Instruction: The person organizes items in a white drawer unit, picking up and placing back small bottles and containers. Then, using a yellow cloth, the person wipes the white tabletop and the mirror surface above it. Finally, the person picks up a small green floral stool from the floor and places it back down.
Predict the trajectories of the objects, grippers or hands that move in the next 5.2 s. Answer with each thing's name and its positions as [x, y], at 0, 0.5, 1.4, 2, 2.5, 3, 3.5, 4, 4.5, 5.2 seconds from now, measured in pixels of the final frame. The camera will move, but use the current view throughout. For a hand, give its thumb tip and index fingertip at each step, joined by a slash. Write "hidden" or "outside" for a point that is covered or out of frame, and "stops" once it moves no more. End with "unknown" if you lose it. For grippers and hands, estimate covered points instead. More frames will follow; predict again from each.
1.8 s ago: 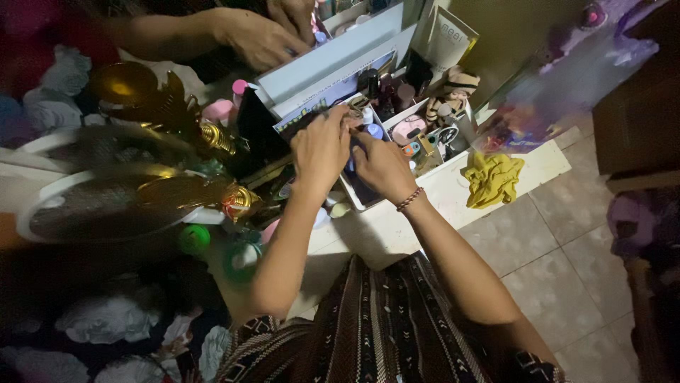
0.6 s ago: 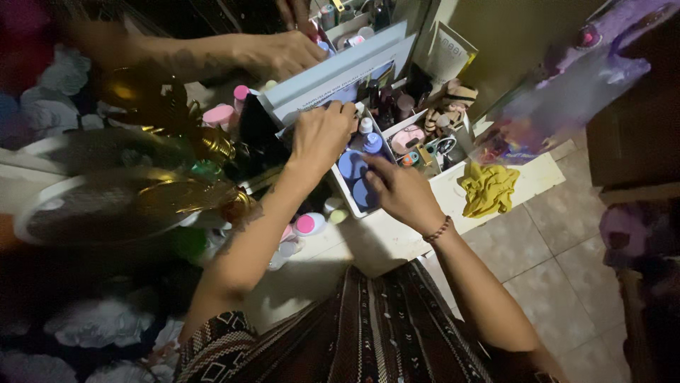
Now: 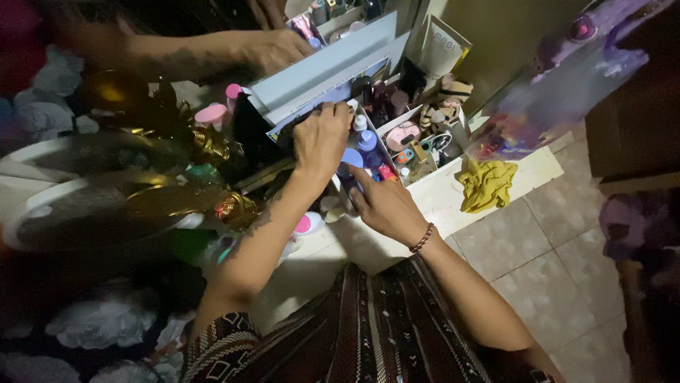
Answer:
small red tube: [387, 172] [387, 172] [387, 172] [387, 172] [387, 172] [387, 172] [384, 164] [452, 157] [456, 135] [450, 141]
left hand: [348, 114]/[339, 113] [340, 115]/[341, 105] [334, 117]/[336, 102] [359, 133]/[357, 125] [373, 164]/[365, 152] [372, 160]/[368, 149] [371, 157]/[371, 144] [372, 158]/[372, 145] [372, 158]/[373, 143] [375, 163]/[368, 151]
right hand: [353, 192]/[349, 166] [353, 194]/[349, 173] [367, 196]/[355, 178] [385, 184]/[377, 172] [395, 192]/[390, 173] [379, 186]/[393, 176] [384, 178]/[391, 173] [454, 174]/[463, 167] [449, 140]/[456, 144] [382, 194]/[384, 186]

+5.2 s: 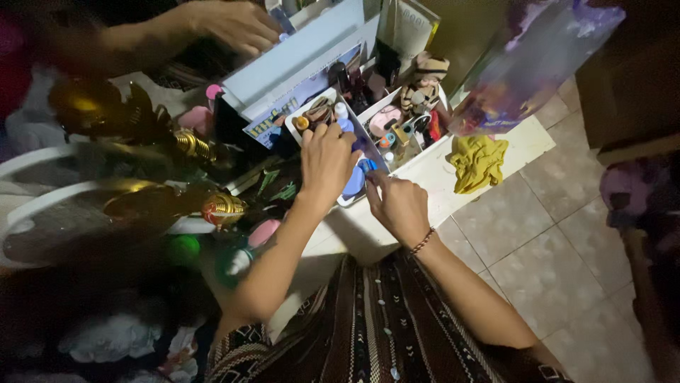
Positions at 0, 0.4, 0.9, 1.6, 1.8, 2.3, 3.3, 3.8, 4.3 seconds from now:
silver nail clipper: hidden hidden hidden hidden hidden hidden hidden [391, 135] [418, 150]
left hand: [359, 154]/[351, 143] [355, 154]/[347, 146] [357, 155]/[349, 147] [320, 84]/[313, 66] [320, 83]/[317, 69] [315, 87]/[319, 65] [321, 85]/[323, 61] [372, 145]/[377, 130] [420, 154]/[417, 124]
right hand: [369, 185]/[370, 177] [369, 188]/[367, 176] [373, 186]/[374, 176] [340, 67]/[320, 53] [328, 75]/[320, 58] [329, 65]/[329, 48] [349, 43]/[350, 32] [420, 133]/[414, 122] [427, 168]/[426, 160]

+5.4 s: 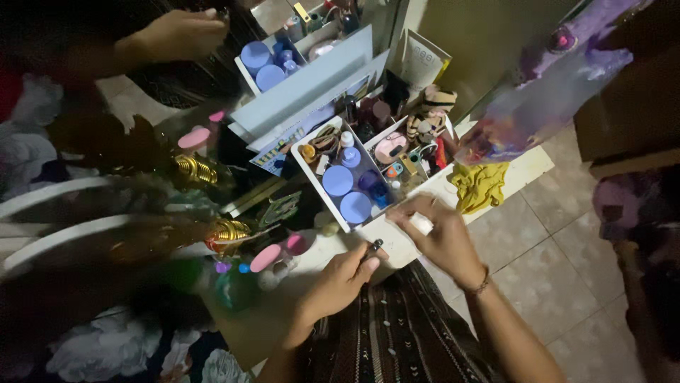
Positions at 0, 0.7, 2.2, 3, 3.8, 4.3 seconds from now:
silver nail clipper: [373, 249] [333, 224] stops
dark dropper bottle with red label: [350, 109] hidden hidden [371, 86] [397, 89] [413, 90]
left hand: [375, 260]/[374, 258] [339, 232]/[355, 237] [338, 235]/[354, 232] stops
right hand: [394, 220]/[391, 211] [390, 129]/[395, 124] [364, 103]/[340, 90] [377, 86]/[385, 66] [354, 107]/[359, 87] [429, 67]/[432, 69]

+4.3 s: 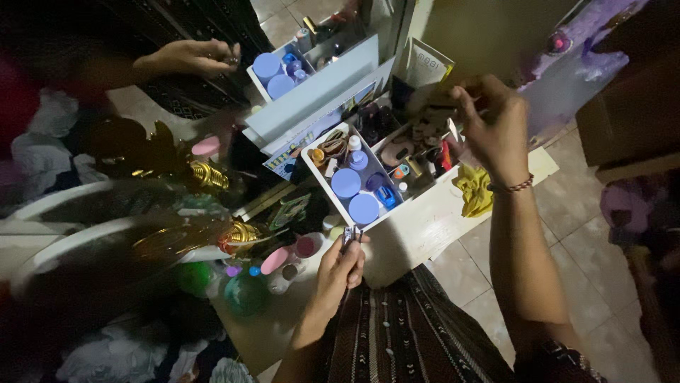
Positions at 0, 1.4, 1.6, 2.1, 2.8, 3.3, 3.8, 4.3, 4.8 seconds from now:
silver nail clipper: [350, 235] [353, 239] [354, 239] [352, 241] [340, 234] [337, 236] stops
dark dropper bottle with red label: [438, 112] [422, 115] [408, 113] [411, 97] [360, 252] [358, 249] [356, 248] stops
small periwinkle blue bottle: [358, 160] [358, 160] [358, 160] [358, 160] [358, 160] [365, 162] [370, 169] stops
left hand: [356, 246]/[367, 241] [367, 251]/[371, 248] [368, 250]/[372, 249] [365, 252]/[369, 250] [346, 241]/[360, 234] [342, 244]/[354, 238] stops
right hand: [455, 91]/[457, 93] [444, 116]/[444, 106] [428, 115]/[427, 103] [414, 101]/[416, 88] [364, 232]/[361, 225] [369, 168]/[360, 145] [372, 174]/[372, 164] [369, 144]/[364, 141] [368, 140]/[368, 138]

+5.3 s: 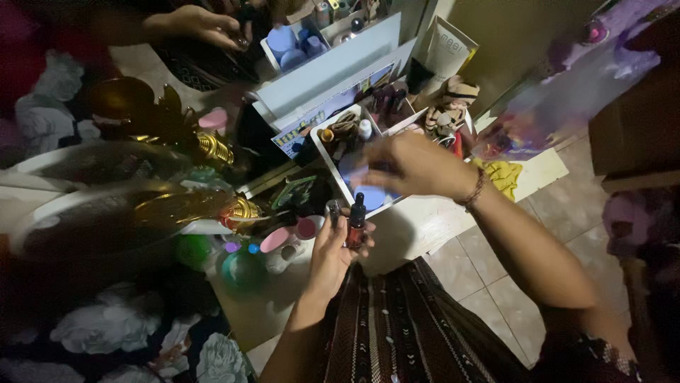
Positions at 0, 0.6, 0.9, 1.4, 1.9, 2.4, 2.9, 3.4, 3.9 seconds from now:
small bright blue container: [396, 182] [396, 182] [395, 178] [394, 172] [393, 169] [432, 111] [463, 126] [458, 143] [453, 147]
silver nail clipper: [334, 213] [321, 183] [336, 180] [325, 189] [328, 192] [328, 192] [328, 196] [336, 196] [338, 198]
dark dropper bottle with red label: [356, 223] [391, 167] [359, 193] [345, 195] [347, 198] [346, 200] [346, 205] [355, 203] [357, 204]
left hand: [339, 221]/[351, 214] [329, 186]/[340, 184] [343, 185]/[358, 179] [329, 194]/[345, 192] [329, 197]/[346, 194] [330, 200]/[347, 195] [331, 203]/[346, 200] [338, 202]/[354, 197] [341, 202]/[356, 197]
right hand: [357, 181]/[358, 170] [410, 146]/[410, 144] [370, 166]/[372, 160] [392, 180]/[400, 179] [388, 181]/[397, 181] [428, 126]/[438, 118] [457, 137]/[463, 118] [453, 158]/[451, 139] [449, 161]/[453, 140]

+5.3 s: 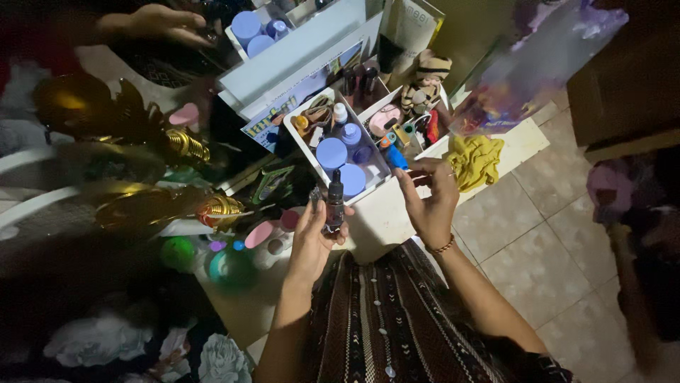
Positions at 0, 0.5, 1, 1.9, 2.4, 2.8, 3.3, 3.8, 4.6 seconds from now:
small bright blue container: [395, 157] [388, 206] [387, 212] hidden hidden hidden hidden hidden hidden
silver nail clipper: [314, 198] [323, 202] [340, 201] [353, 104] [362, 114] [364, 117] hidden hidden hidden
dark dropper bottle with red label: [335, 203] [344, 207] [363, 201] [426, 189] stops
left hand: [318, 203]/[334, 198] [327, 207]/[340, 202] [344, 214]/[354, 204] [359, 128]/[347, 99] [372, 139]/[353, 115] [366, 144]/[354, 117] [369, 152]/[380, 130] [368, 159]/[379, 142] [363, 137]/[347, 108]
right hand: [399, 172]/[413, 167] [401, 188]/[384, 190] [360, 211]/[369, 209] [433, 181]/[430, 182] [429, 182]/[425, 182] stops

